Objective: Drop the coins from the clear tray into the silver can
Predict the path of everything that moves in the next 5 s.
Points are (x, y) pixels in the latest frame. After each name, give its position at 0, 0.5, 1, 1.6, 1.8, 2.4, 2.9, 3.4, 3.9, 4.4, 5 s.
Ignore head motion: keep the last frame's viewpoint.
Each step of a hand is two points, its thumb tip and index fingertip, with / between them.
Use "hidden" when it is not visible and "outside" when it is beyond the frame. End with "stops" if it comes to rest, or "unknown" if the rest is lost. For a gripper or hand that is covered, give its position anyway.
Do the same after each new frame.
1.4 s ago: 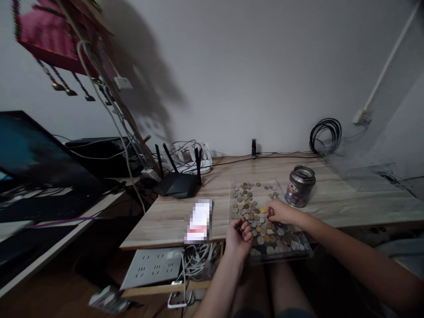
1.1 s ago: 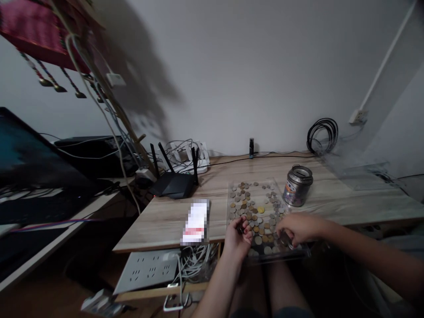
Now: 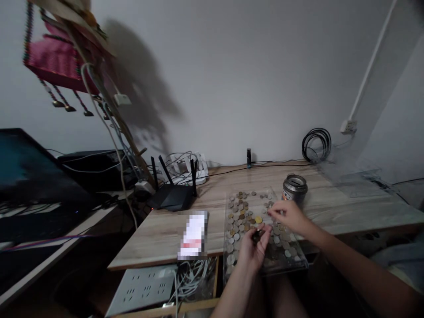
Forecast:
handful of coins: (257, 235) (261, 235) (260, 233) (262, 233) (266, 237) (262, 237) (260, 230) (263, 231) (263, 228) (263, 229) (262, 232)
left hand: (258, 228)/(262, 224) (264, 229)/(263, 220) (261, 225)/(262, 219) (264, 228)/(265, 218) (268, 231)/(271, 222) (264, 225)/(270, 221) (255, 217)/(265, 216) (260, 219)/(270, 216) (255, 215)/(266, 213) (261, 217)/(270, 212) (261, 219)/(270, 215)
right hand: (272, 208)/(269, 212) (291, 179)/(291, 178) (273, 213)/(271, 217) (273, 208)/(272, 204) unknown

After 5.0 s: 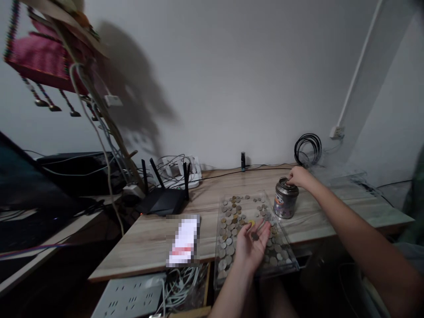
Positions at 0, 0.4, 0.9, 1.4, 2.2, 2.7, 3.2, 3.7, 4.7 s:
handful of silver coins: hidden hidden hidden hidden hidden hidden hidden (254, 235) (243, 240)
left hand: (254, 223)/(262, 219) (253, 223)/(262, 220) (246, 218)/(260, 215) (248, 229)/(252, 227) (248, 253)/(250, 248) (248, 260)/(253, 260) (249, 264)/(254, 261) (251, 227)/(255, 233) (241, 229)/(242, 229)
right hand: (289, 183)/(291, 184) (287, 183)/(287, 184) (260, 228)/(258, 226) (288, 183)/(290, 184) (276, 242)/(272, 240) (288, 257)/(282, 254) (290, 258)/(283, 260) (260, 229)/(257, 229) (278, 263)/(266, 252)

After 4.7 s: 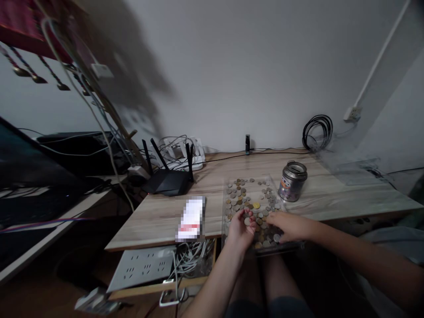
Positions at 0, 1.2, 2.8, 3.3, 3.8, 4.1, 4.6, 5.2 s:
bright gold coin: (256, 206) (256, 206) (251, 202) (289, 162) hidden hidden hidden hidden
handful of silver coins: (248, 221) (244, 221) (229, 224) (241, 223) (239, 223) (253, 204) (258, 191) (263, 176)
left hand: (246, 210)/(247, 211) (243, 210)/(243, 213) (229, 213)/(227, 212) (242, 214)/(241, 212) (238, 215)/(241, 208) (253, 196)/(257, 199) (298, 161)/(296, 160) (266, 172)/(269, 167)
right hand: (282, 242)/(270, 231) (276, 244)/(269, 244) (244, 208)/(247, 207) (289, 164)/(290, 163) (258, 213)/(258, 209) (262, 224)/(261, 219) (311, 179)/(308, 182) (295, 171)/(294, 170)

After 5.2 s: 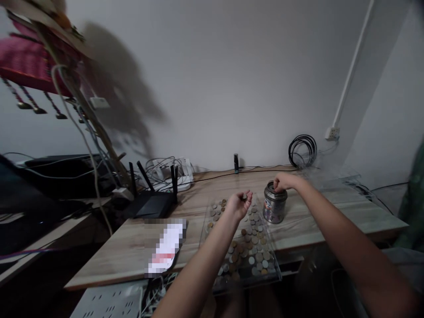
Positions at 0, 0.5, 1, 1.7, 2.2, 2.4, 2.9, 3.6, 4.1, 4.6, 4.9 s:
handful of silver coins: (244, 198) (241, 212) (243, 215) (246, 219) (244, 218) (245, 219) (245, 219) hidden hidden hidden hidden
left hand: (246, 194)/(249, 189) (239, 204)/(242, 202) unknown
right hand: (276, 192)/(275, 191) (253, 201)/(253, 198) (248, 210)/(248, 212) (274, 186)/(276, 188) (248, 219)/(244, 221) (267, 190)/(266, 189) (274, 186)/(272, 186) (275, 186)/(276, 188) (250, 250)/(245, 244) (260, 273)/(253, 270) (272, 266)/(264, 269)

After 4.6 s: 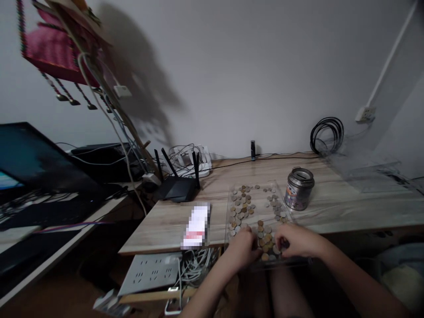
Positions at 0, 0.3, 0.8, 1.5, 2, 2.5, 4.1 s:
left hand: (259, 252)/(256, 249) (250, 259)/(254, 253) (242, 262)/(249, 259) (258, 218)/(264, 220) (259, 222)/(258, 214) (258, 221)/(260, 215) (245, 211)/(260, 208)
right hand: (287, 255)/(280, 252) (300, 250)/(291, 252) (303, 251)/(301, 254) (270, 228)/(267, 231) (302, 172)/(303, 172) (263, 230)/(260, 234) (265, 225)/(260, 223)

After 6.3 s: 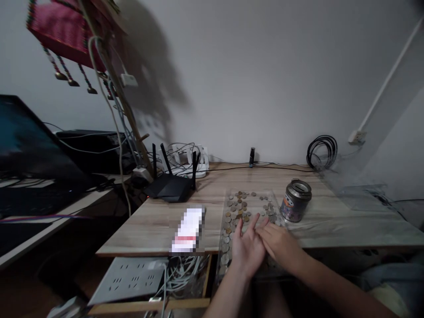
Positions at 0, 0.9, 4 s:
left hand: (244, 217)/(260, 214) (275, 264)/(267, 247) (244, 218)/(249, 216)

